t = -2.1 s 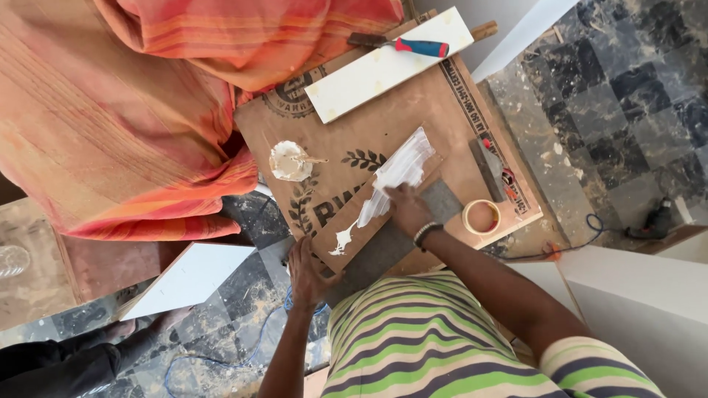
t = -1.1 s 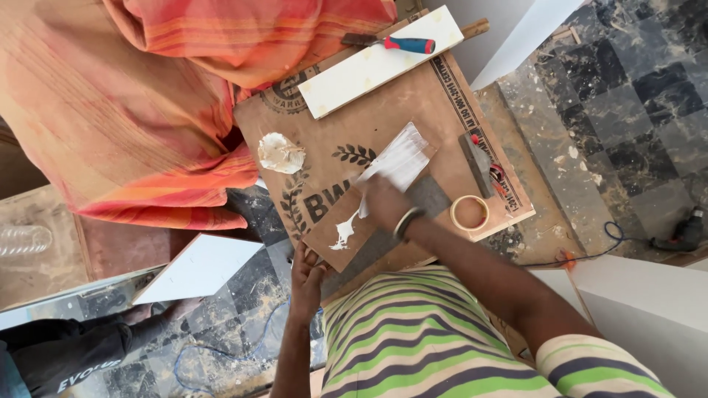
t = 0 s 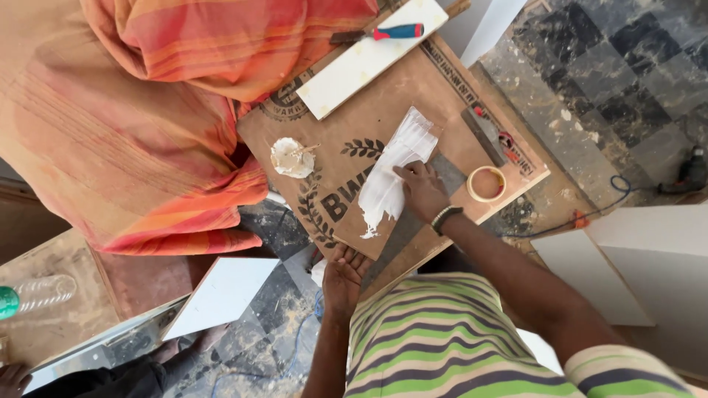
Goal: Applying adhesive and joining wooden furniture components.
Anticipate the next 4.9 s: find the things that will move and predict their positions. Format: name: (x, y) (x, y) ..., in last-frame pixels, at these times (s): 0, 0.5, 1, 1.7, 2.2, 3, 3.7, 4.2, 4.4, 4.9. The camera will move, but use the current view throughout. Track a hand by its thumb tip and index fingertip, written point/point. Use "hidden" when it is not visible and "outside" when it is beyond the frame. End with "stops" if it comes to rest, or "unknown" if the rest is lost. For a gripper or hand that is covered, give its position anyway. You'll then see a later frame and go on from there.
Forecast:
glue-coated plywood strip: (387, 182) (391, 180) (382, 184) (379, 186) (381, 184) (382, 181) (379, 163) (345, 134) (358, 111) (370, 68)
small white rectangular spreader: hidden hidden (378, 160) (361, 261) (352, 247) (338, 225) (434, 106) (445, 103) (441, 106) (447, 107)
left hand: (343, 257)/(350, 233) (340, 255)/(354, 235) (337, 256)/(353, 236) (322, 250)/(348, 234) (318, 250)/(348, 229) (316, 257)/(345, 242) (380, 233)/(327, 194) (359, 160)/(353, 163) (343, 136)/(343, 115) (360, 97)/(359, 91)
right hand: (405, 191)/(394, 174) (419, 152)/(416, 142) (389, 175)/(383, 164) (383, 261)/(366, 244) (399, 238)/(390, 223) (349, 229)/(350, 217) (440, 109)/(432, 107) (454, 99)/(442, 95) (451, 103)/(439, 100) (457, 105)/(445, 101)

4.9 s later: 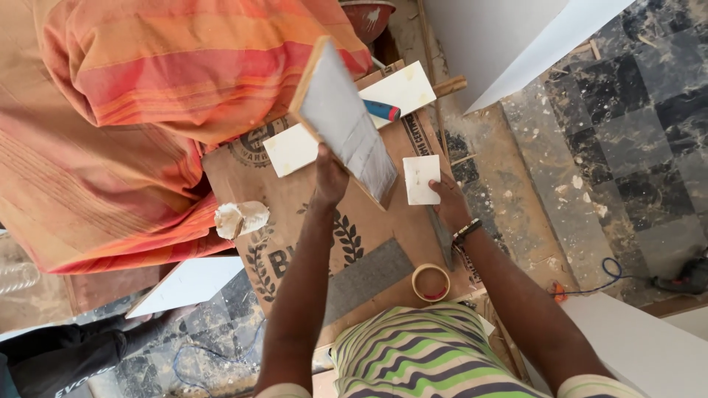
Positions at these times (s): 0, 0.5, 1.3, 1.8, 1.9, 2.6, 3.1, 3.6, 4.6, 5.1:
glue-coated plywood strip: (346, 125) (349, 205) (337, 204) (340, 199) (342, 199) (341, 211) (346, 213) (349, 224) (330, 215) (335, 219)
small white rectangular spreader: (421, 179) (337, 161) (427, 315) (432, 328) (433, 314) (429, 291) (466, 298) (436, 267) (420, 303) (419, 266)
left hand: (328, 158)/(335, 143) (292, 179)/(331, 154) (268, 185)/(297, 156) (265, 186)/(287, 153) (266, 186)/(288, 154) (265, 194)/(293, 163) (270, 192)/(297, 164) (267, 203)/(298, 170) (260, 207)/(281, 175) (253, 207)/(278, 175)
right hand: (431, 182)/(423, 170) (372, 169)/(347, 158) (450, 320)/(425, 311) (458, 326)/(434, 318) (459, 310)/(435, 308) (450, 300)/(427, 300) (479, 304)/(460, 305) (458, 271)/(437, 273) (442, 309)/(423, 294) (437, 277)/(412, 277)

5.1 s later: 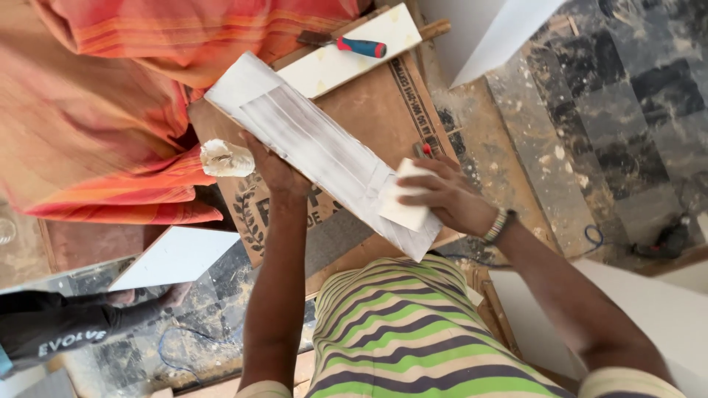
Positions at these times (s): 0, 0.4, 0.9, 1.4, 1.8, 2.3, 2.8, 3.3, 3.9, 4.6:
glue-coated plywood strip: (324, 153) (328, 156) (319, 148) (261, 158) (213, 183) (251, 248) (274, 216) (266, 237) (239, 208) (239, 208)
small white rectangular spreader: (407, 195) (376, 162) (378, 169) (401, 204) (369, 233) (392, 193) (359, 208) (280, 220) (194, 233) (172, 154)
left hand: (242, 136)/(268, 107) (244, 141)/(272, 113) (236, 150)/(261, 114) (189, 167)/(207, 133) (156, 210)/(168, 170) (198, 288)/(211, 256) (241, 256)/(266, 231) (268, 255)/(286, 249) (236, 227)/(245, 232) (200, 153)/(204, 156)
right hand: (424, 207)/(400, 204) (396, 181)/(378, 178) (391, 191)/(374, 184) (432, 213)/(413, 206) (407, 231)/(391, 226) (425, 193)/(419, 181) (396, 200)/(391, 194) (322, 203)/(322, 203) (251, 228)/(258, 225) (372, 208)/(374, 212)

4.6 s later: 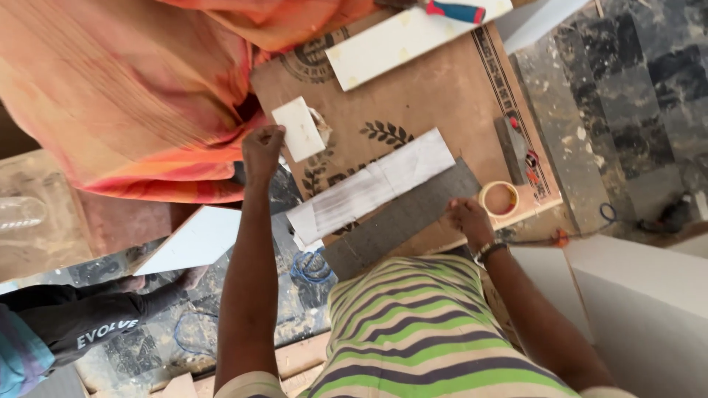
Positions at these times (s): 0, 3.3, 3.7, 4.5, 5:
small white rectangular spreader: (298, 128) (293, 99) stops
white laminate strip with grey back: (400, 220) (346, 219) (364, 200) (362, 175) (361, 175)
left hand: (282, 129)/(281, 133) (292, 268)/(283, 247) (299, 250)/(279, 234) (309, 232)/(288, 216) (307, 229)/(279, 209)
right hand: (454, 201)/(449, 205) (438, 199)/(437, 194) (451, 171)/(450, 164) (437, 143)/(437, 130) (435, 144)/(436, 132)

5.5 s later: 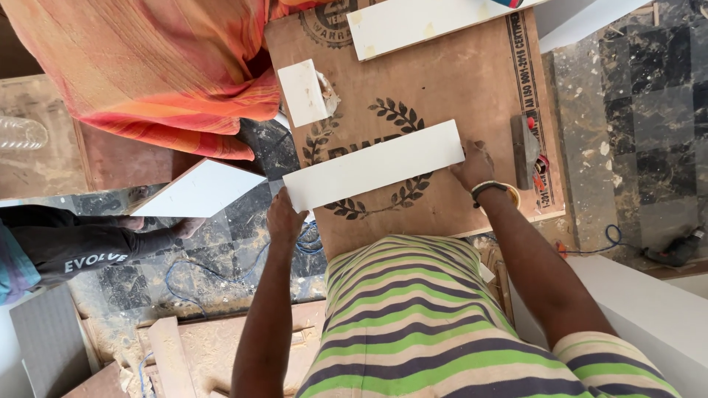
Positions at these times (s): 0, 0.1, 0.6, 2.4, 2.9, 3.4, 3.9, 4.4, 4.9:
white laminate strip with grey back: (374, 166) (376, 167) (379, 170) (386, 155) (394, 160) (404, 161) (413, 163) (398, 178) (402, 167)
right hand: (450, 166)/(461, 145) (454, 167)/(465, 146) (459, 172)/(469, 151) (386, 162)/(384, 131) (377, 197)/(390, 150) (366, 204)/(383, 156) (422, 178)/(445, 139) (454, 196)/(473, 146) (433, 209)/(432, 151)

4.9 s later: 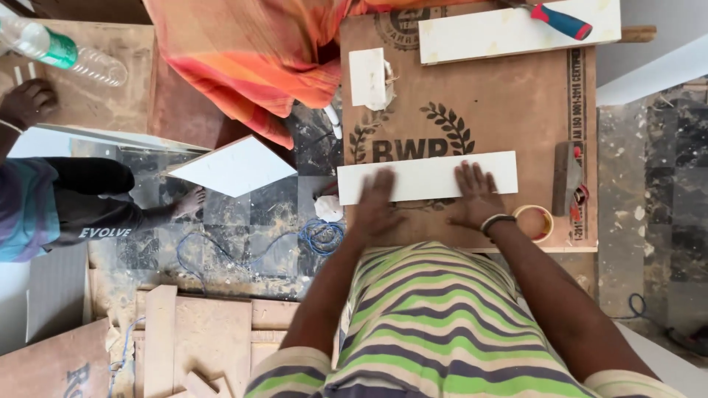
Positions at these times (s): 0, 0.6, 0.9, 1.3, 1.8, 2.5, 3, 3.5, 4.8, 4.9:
glue-coated plywood strip: hidden hidden hidden hidden hidden (428, 196) (425, 174) (433, 173) stops
left hand: (412, 220)/(393, 175) (354, 200)/(337, 186) (349, 203)/(334, 174) (349, 202)/(334, 171) (350, 196)/(335, 184) (345, 204)/(333, 196) (347, 177)/(328, 175) (346, 172)/(333, 174) stops
right hand: (448, 225)/(460, 169) (496, 187)/(514, 179) (493, 197)/(513, 180) (495, 196)/(511, 176) (498, 197)/(512, 180) (508, 198)/(515, 190) (519, 167)/(522, 170) (525, 164)/(524, 171) (522, 160)/(522, 165) (528, 163)/(527, 165)

